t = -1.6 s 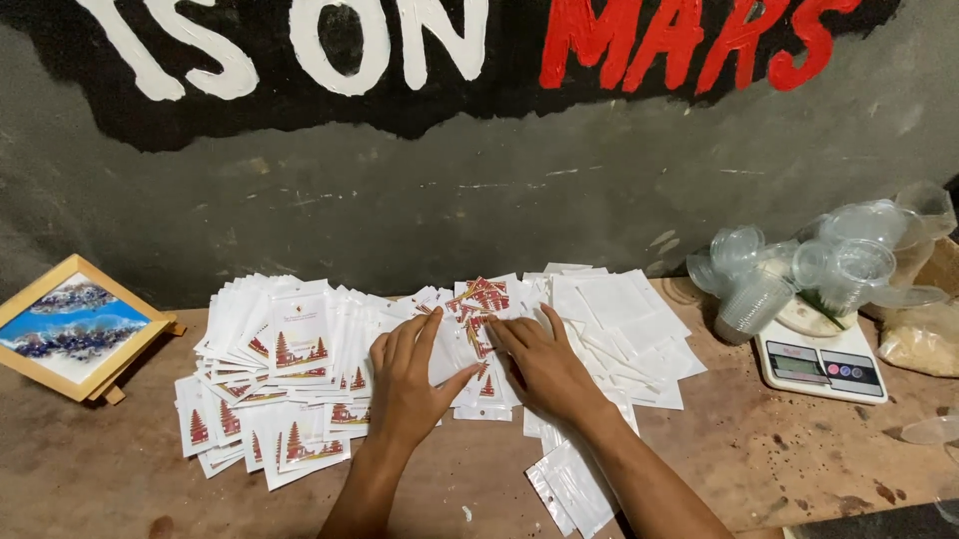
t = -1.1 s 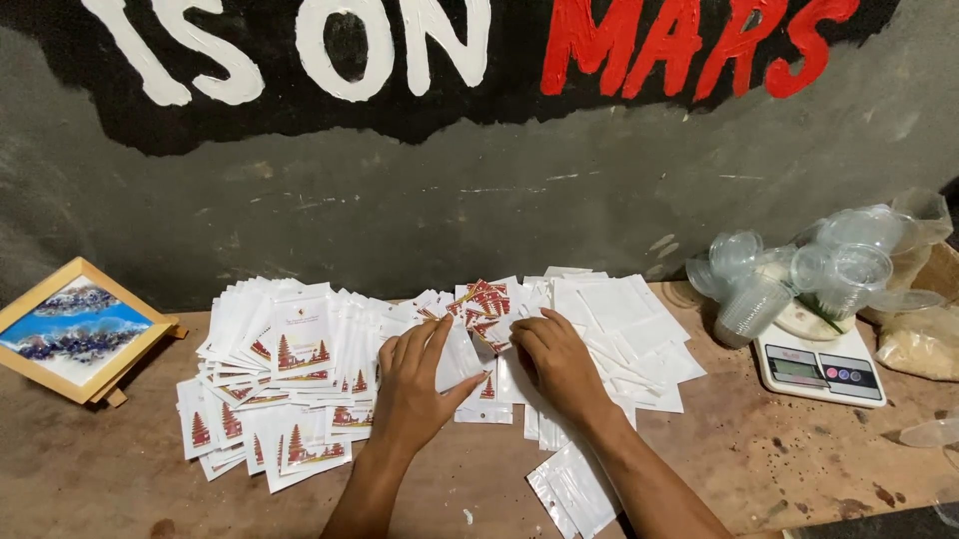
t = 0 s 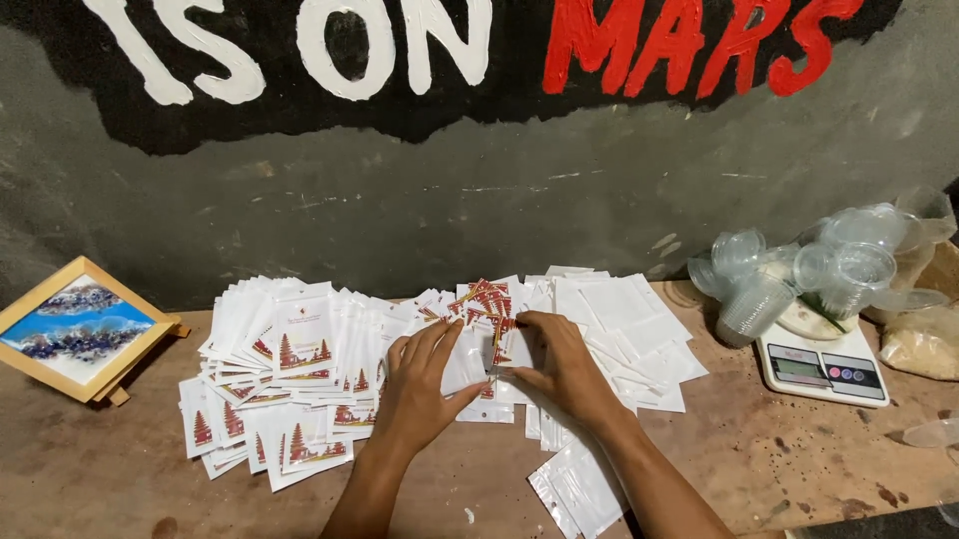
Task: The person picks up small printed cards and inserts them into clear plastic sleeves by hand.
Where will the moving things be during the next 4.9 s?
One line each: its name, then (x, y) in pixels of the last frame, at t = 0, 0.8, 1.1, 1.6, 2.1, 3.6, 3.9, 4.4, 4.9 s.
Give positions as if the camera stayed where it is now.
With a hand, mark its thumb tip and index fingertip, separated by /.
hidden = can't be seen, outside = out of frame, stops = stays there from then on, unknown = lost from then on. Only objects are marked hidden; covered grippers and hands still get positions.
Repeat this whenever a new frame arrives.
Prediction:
clear plastic sleeve with white back: (463, 361) (462, 366) (459, 366) (461, 369) (464, 374) (470, 377) (475, 379) (476, 357) (481, 360)
small card with red temple print: (515, 346) (497, 359) (495, 363) (488, 368) (484, 373) (476, 377) (476, 379) (472, 359) (475, 362)
left hand: (486, 385)/(460, 324) (494, 389)/(469, 330) (491, 389)/(467, 330) (489, 394)/(473, 335) (491, 396)/(473, 337) (490, 406)/(481, 342) (490, 409)/(482, 347) (486, 386)/(461, 327) (491, 389)/(471, 333)
right hand: (504, 374)/(517, 319) (495, 372)/(500, 349) (498, 379)/(496, 345) (499, 383)/(492, 350) (496, 386)/(488, 351) (494, 397)/(488, 346) (492, 407)/(487, 338) (516, 353)/(511, 333) (515, 348)/(510, 355)

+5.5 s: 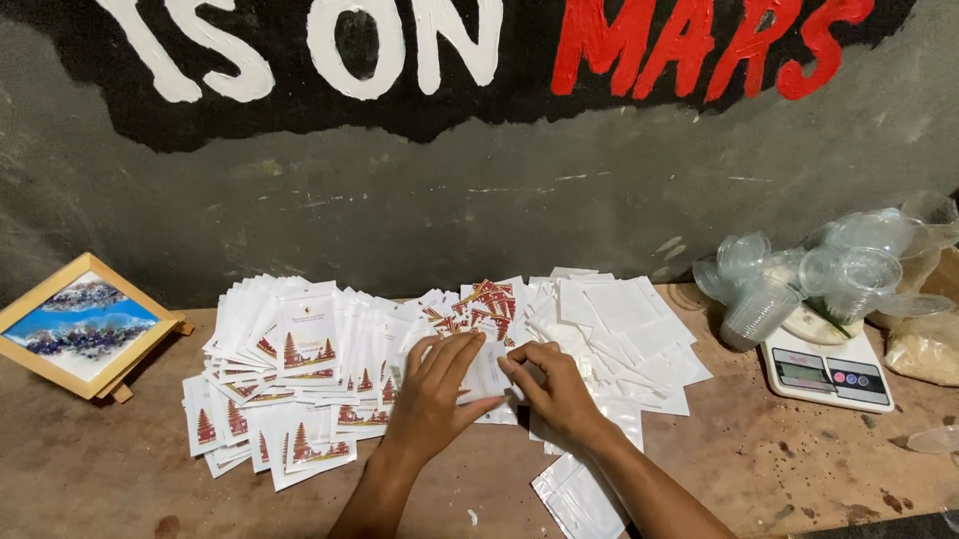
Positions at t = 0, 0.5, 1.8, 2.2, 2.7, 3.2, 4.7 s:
clear plastic sleeve with white back: (482, 371) (488, 384) (489, 371) (495, 370) (493, 396) (493, 401) (473, 380)
small card with red temple print: (479, 371) (485, 385) (484, 371) (494, 377) (495, 408) (493, 410) (474, 387)
left hand: (504, 398)/(484, 339) (509, 406)/(497, 352) (514, 406)/(475, 328) (483, 365)/(448, 306) (477, 355)/(478, 349) (486, 372)/(491, 369) (440, 339)/(451, 326)
right hand: (504, 363)/(505, 376) (498, 372)/(490, 355) (515, 358)/(499, 362) (518, 344)/(518, 360) (505, 362)/(494, 355) (498, 377)/(488, 366) (492, 383)/(481, 379)

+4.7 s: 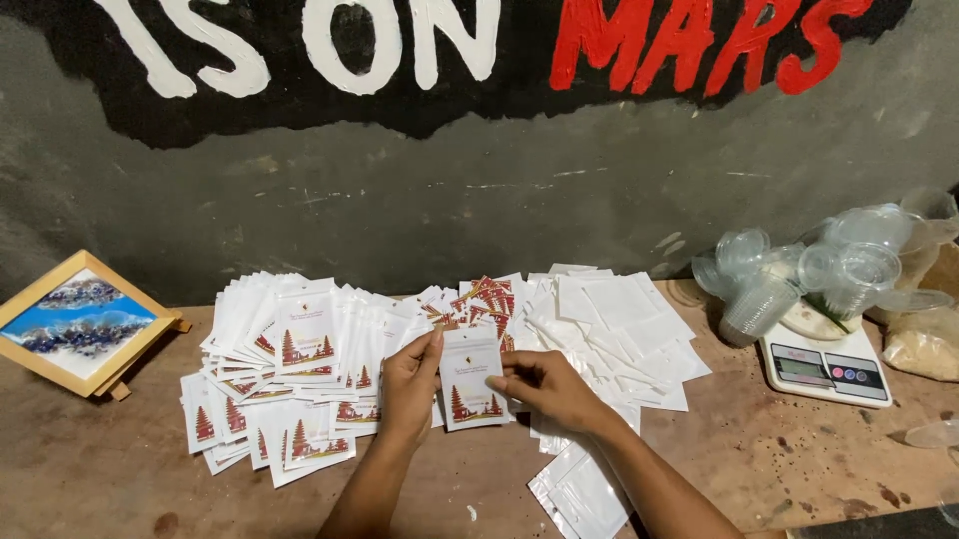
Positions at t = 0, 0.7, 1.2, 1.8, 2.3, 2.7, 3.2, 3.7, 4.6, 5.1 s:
clear plastic sleeve with white back: (472, 377) (403, 323) (306, 340) stops
small card with red temple print: (474, 385) (404, 331) (307, 349) stops
small stack of empty plastic sleeves: (578, 493) (578, 493) (578, 493) (578, 493) (571, 429) (560, 441) stops
clear plastic sleeve with white back: hidden hidden hidden hidden hidden (516, 376) (525, 355) (538, 327) (486, 365) (489, 377)
left hand: (439, 337)/(450, 324) (454, 346)/(366, 294) (352, 329)/(310, 314) (554, 516)/(574, 444) (554, 440)/(562, 402) (451, 348)/(453, 326) (469, 360)/(470, 337) (501, 380)/(485, 335) (445, 337)/(447, 333) (440, 336)/(445, 328)
right hand: (491, 381)/(481, 377) (526, 343)/(526, 304) (518, 351)/(510, 321) (557, 322)/(552, 301) (566, 324)/(560, 303) (533, 346)/(528, 325) (532, 339)/(539, 336) (563, 314)/(582, 313) (515, 366)/(513, 338) (513, 376)/(510, 360)

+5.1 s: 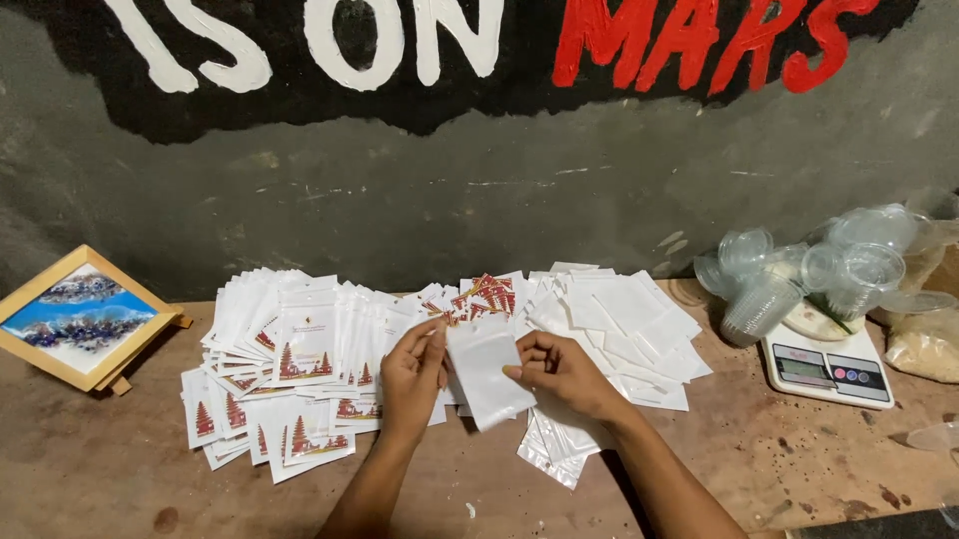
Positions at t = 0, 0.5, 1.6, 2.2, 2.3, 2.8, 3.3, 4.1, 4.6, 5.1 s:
clear plastic sleeve with white back: (489, 374) (490, 363) (487, 376) (491, 381) (490, 380) (492, 383) (483, 375) (486, 376) (445, 340) (450, 343)
left hand: (439, 333)/(445, 325) (468, 346)/(470, 336) (503, 397)/(495, 346) (512, 407)/(497, 340) (515, 408)/(498, 340) (515, 408)/(503, 347) (505, 397)/(487, 342) (500, 391)/(490, 343) (466, 354)/(433, 307) (472, 358)/(439, 310)
right hand: (512, 374)/(510, 358) (525, 352)/(521, 320) (504, 388)/(502, 358) (497, 382)/(506, 383) (494, 381)/(525, 388) (491, 384)/(535, 384) (499, 381)/(504, 353) (501, 366)/(513, 393) (515, 367)/(487, 337) (517, 353)/(504, 334)

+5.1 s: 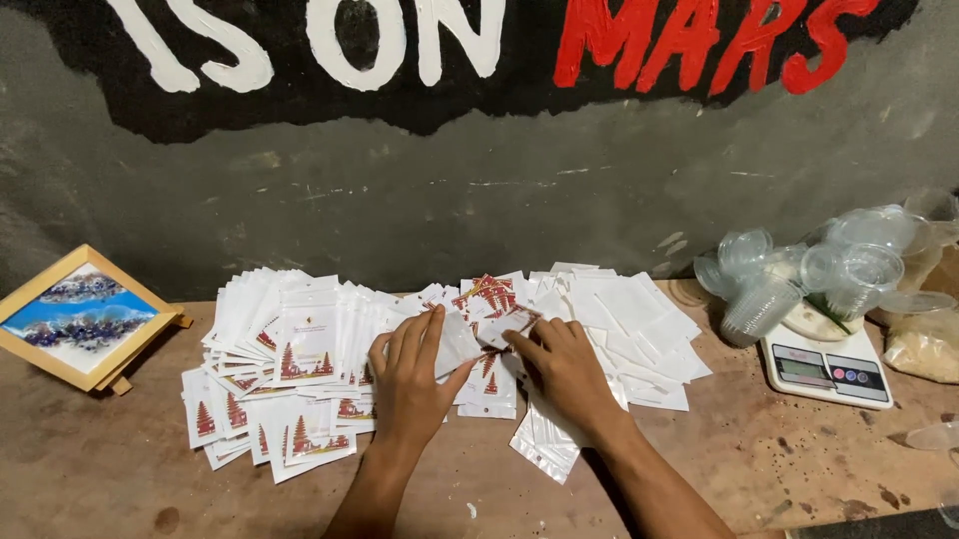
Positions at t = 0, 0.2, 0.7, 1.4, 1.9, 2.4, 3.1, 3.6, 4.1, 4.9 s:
clear plastic sleeve with white back: (451, 343) (454, 345) (475, 360) (473, 359) (469, 360) (470, 359) (470, 360) (472, 360) (475, 365) (486, 354)
small card with red temple print: (505, 328) (517, 327) (526, 310) (530, 335) (519, 341) (515, 346) (505, 357) (500, 359) (494, 365) (486, 354)
left hand: (473, 358)/(440, 310) (475, 361)/(444, 311) (494, 389)/(480, 331) (490, 386)/(474, 327) (484, 384)/(473, 326) (494, 381)/(474, 329) (489, 379)/(472, 328) (489, 380)/(475, 333) (492, 390)/(483, 338) (487, 380)/(475, 325)
right hand: (518, 353)/(505, 334) (535, 348)/(521, 334) (538, 333)/(553, 296) (516, 357)/(527, 297) (508, 375)/(521, 311) (511, 365)/(518, 332) (504, 379)/(504, 343) (502, 380)/(501, 345) (502, 387)/(499, 345) (500, 391)/(513, 309)

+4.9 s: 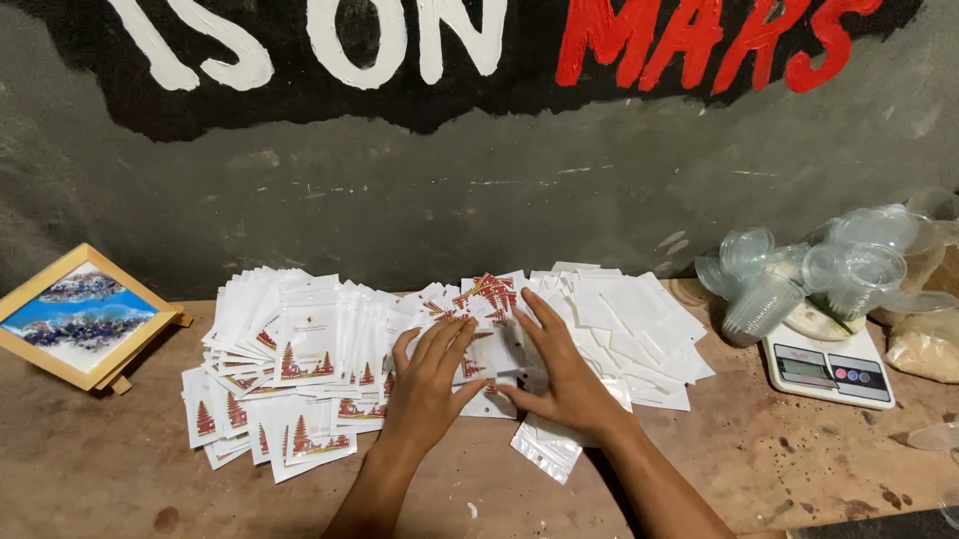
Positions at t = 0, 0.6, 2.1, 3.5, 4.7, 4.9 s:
clear plastic sleeve with white back: (485, 353) (485, 357) (498, 385) (487, 372) (494, 404) (494, 406)
small card with red temple print: (485, 353) (481, 359) (495, 386) (490, 383) (496, 416) (496, 417)
left hand: (486, 380)/(474, 324) (492, 387)/(476, 327) (513, 412)/(513, 355) (469, 344)/(472, 326) (480, 355)/(495, 356) (477, 353)/(494, 360)
right hand: (499, 390)/(512, 308) (511, 354)/(515, 357) (505, 377)/(503, 372) (508, 358)/(504, 320) (507, 355)/(492, 370) (511, 353)/(493, 368)

